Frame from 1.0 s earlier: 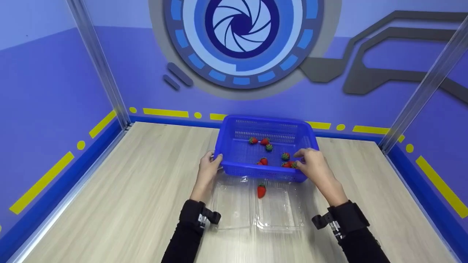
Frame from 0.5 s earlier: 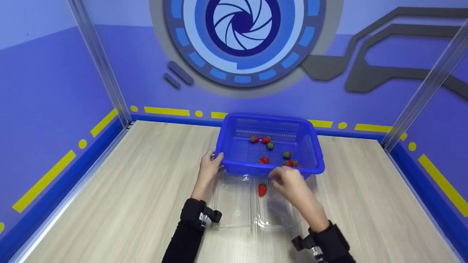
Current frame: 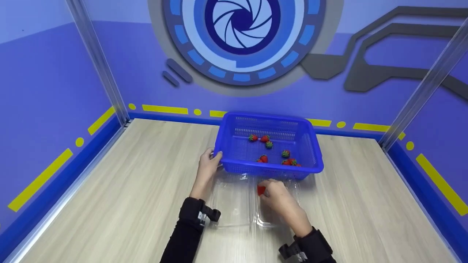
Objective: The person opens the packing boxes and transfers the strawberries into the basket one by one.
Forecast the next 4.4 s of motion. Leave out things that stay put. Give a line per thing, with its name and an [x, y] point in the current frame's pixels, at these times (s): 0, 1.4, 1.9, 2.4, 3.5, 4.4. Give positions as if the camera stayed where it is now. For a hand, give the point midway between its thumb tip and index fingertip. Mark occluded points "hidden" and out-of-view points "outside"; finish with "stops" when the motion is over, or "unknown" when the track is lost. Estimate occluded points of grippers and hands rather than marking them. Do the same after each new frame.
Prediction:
red strawberry: [261, 190] [261, 193] [261, 193] [267, 184] [271, 174] [291, 143]
right hand: [264, 194] [261, 196] [261, 196] [267, 186] [270, 175] [290, 144]

